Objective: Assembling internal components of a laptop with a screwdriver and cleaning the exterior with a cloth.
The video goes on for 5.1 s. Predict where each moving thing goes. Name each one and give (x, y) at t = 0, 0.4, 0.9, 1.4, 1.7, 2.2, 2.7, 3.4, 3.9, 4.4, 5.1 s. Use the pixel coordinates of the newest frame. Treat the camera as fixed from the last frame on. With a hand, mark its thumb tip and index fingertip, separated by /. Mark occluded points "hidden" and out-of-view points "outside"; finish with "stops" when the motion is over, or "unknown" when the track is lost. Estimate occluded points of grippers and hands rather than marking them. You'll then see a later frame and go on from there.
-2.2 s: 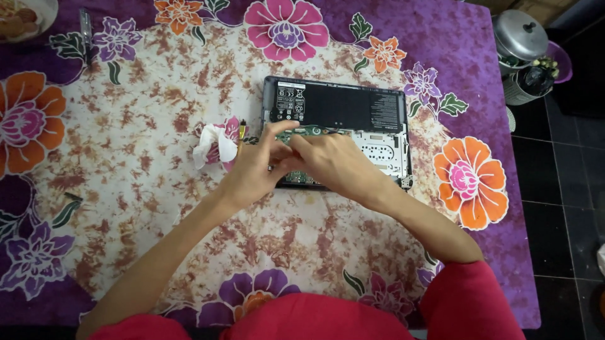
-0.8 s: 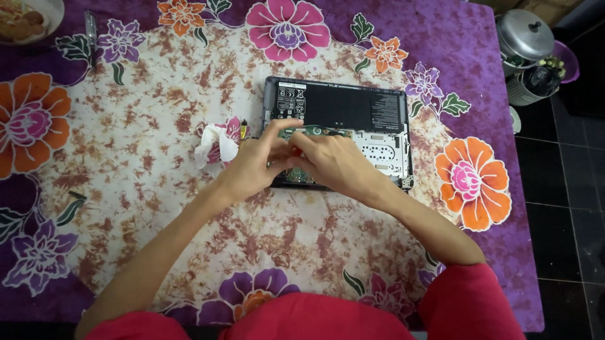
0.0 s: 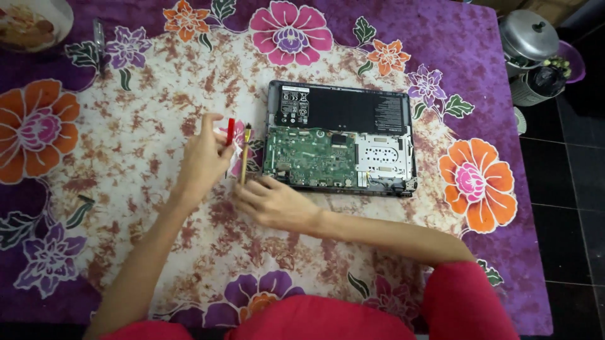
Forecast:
small red-handled tool: (230, 133) (225, 137) (234, 108) (241, 112) stops
thin wooden paintbrush: (245, 159) (239, 169) (292, 98) (280, 86) (277, 94) (275, 95) (276, 104) (281, 75) (279, 70) (292, 54) (330, 58)
left hand: (234, 150)/(224, 122) (232, 152)/(222, 128) (241, 121)/(234, 106) (264, 133)/(268, 120) (262, 137)/(257, 115) (263, 138)/(256, 114) (261, 137)/(256, 115) (262, 138)/(258, 117) (261, 137)/(262, 118) (261, 137)/(268, 121) (260, 141)/(283, 127)
right hand: (243, 201)/(238, 202) (239, 210)/(233, 210) (286, 99)/(289, 103) (276, 87)/(279, 93) (269, 95)/(273, 96) (269, 92)/(272, 96) (270, 108)/(270, 111) (276, 75)/(276, 79) (273, 75)/(273, 74) (284, 60)/(286, 62) (321, 59)/(327, 61)

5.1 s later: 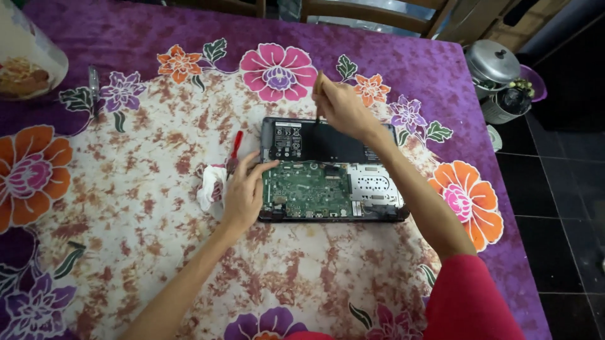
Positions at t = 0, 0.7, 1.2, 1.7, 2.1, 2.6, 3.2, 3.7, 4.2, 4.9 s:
thin wooden paintbrush: (319, 95) (386, 98) (382, 105) (392, 107) (385, 108) (351, 110) (307, 105) (265, 117) (285, 111) (422, 111)
right hand: (311, 98)/(316, 100) (380, 97)/(382, 103) (376, 103)/(378, 105) (388, 106)/(388, 116) (383, 106)/(385, 112) (347, 114)/(349, 119) (304, 107)/(307, 113) (263, 117)/(264, 121) (285, 116)/(285, 116) (418, 106)/(417, 108)

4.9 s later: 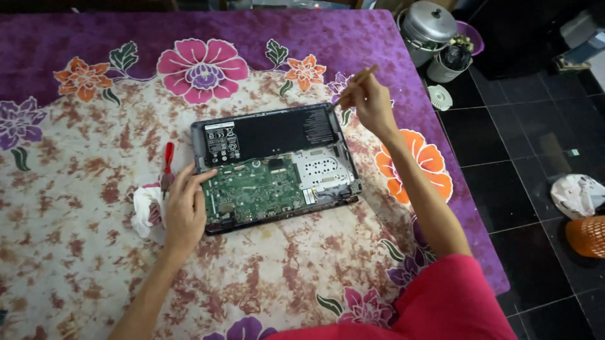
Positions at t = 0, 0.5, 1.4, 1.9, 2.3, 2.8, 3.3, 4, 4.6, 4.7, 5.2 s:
thin wooden paintbrush: (353, 88) (344, 84) (352, 118) (349, 148) (345, 153) (326, 145) (326, 136) (324, 162) (344, 168) (357, 172) (357, 176)
right hand: (348, 83)/(348, 86) (340, 84)/(336, 85) (349, 115)/(346, 118) (345, 147)/(347, 157) (343, 155)/(340, 164) (320, 145)/(315, 157) (324, 135)/(316, 141) (318, 161)/(318, 165) (343, 168)/(340, 171) (348, 172)/(349, 181) (350, 177)/(353, 184)

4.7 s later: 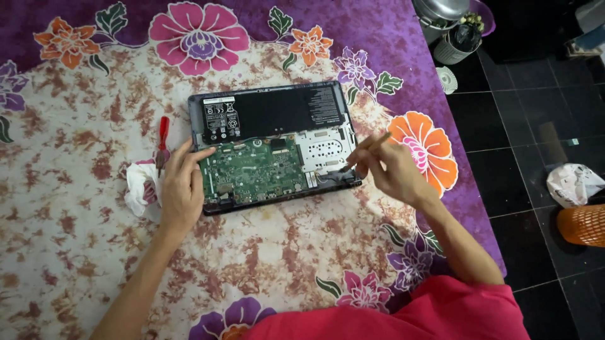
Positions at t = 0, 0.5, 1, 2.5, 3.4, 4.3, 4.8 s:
thin wooden paintbrush: (365, 152) (365, 156) (366, 158) (290, 145) (183, 153) (224, 173) (235, 209)
left hand: (190, 162)/(212, 148) (192, 163)/(213, 148) (191, 163)/(213, 148) (189, 165)/(196, 144) (190, 169)/(191, 139) (188, 174)/(195, 143) (189, 175)/(204, 147)
right hand: (355, 153)/(356, 162) (357, 157)/(360, 165) (356, 159)/(350, 170) (282, 145)/(273, 153) (176, 161)/(188, 164) (216, 184)/(219, 190) (215, 201)/(229, 204)

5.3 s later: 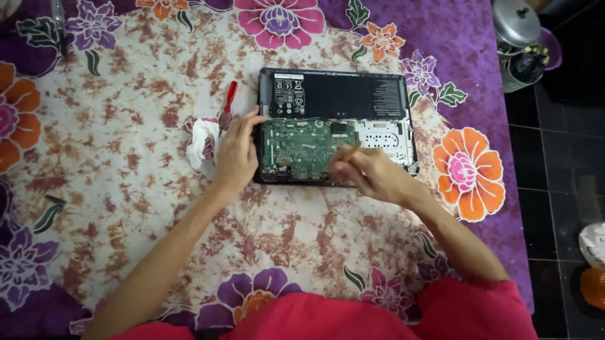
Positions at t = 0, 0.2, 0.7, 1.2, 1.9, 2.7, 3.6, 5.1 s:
thin wooden paintbrush: (345, 158) (355, 158) (381, 78) (386, 93) (358, 64) (444, 91) (432, 90) (543, 22)
laptop with exposed motherboard and battery: (335, 127) (335, 127) (335, 127) (339, 128) (335, 127) (338, 127) (334, 147) (333, 143)
black laptop bottom cover with copper lining: hidden hidden hidden hidden hidden (336, 182) (345, 88) (391, 33)
left hand: (248, 142)/(269, 118) (249, 141)/(269, 117) (256, 131)/(260, 110) (274, 159)/(261, 144) (270, 151)/(261, 136) (270, 130)/(259, 126) (260, 118)/(245, 122) (268, 121)/(265, 123)
right hand: (334, 168)/(335, 175) (344, 164)/(345, 174) (371, 77)/(374, 86) (384, 91)/(371, 99) (342, 66)/(339, 69) (447, 87)/(436, 82) (413, 98)/(419, 93) (540, 5)/(534, 24)

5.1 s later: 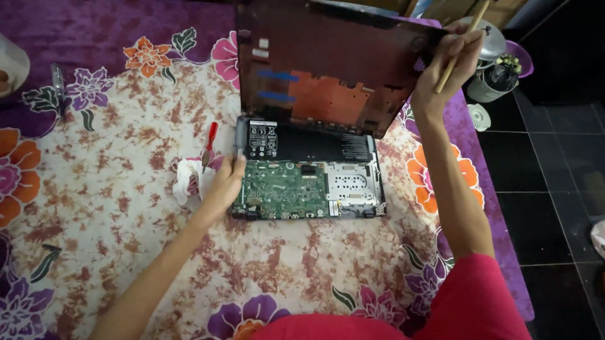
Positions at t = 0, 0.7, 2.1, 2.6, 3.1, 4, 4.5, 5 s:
thin wooden paintbrush: (460, 47) (435, 48) (341, 151) (375, 160) (415, 147) (320, 132) (296, 121) (405, 113)
laptop with exposed motherboard and battery: (307, 168) (308, 212) stops
black laptop bottom cover with copper lining: (331, 71) (324, 141) (325, 142) (321, 143) (322, 147) stops
left hand: (244, 155)/(244, 157) (244, 139)/(264, 133) (251, 142)/(258, 128) (248, 142)/(253, 166) (249, 142)/(254, 168) (248, 140)/(255, 166) (258, 145)/(262, 137) (249, 143)/(251, 170)
right hand: (455, 35)/(453, 50) (416, 58)/(421, 37) (317, 155)/(315, 158) (361, 166)/(362, 177) (409, 148)/(404, 160) (309, 131)/(306, 138) (282, 123)/(274, 130) (394, 107)/(384, 118)

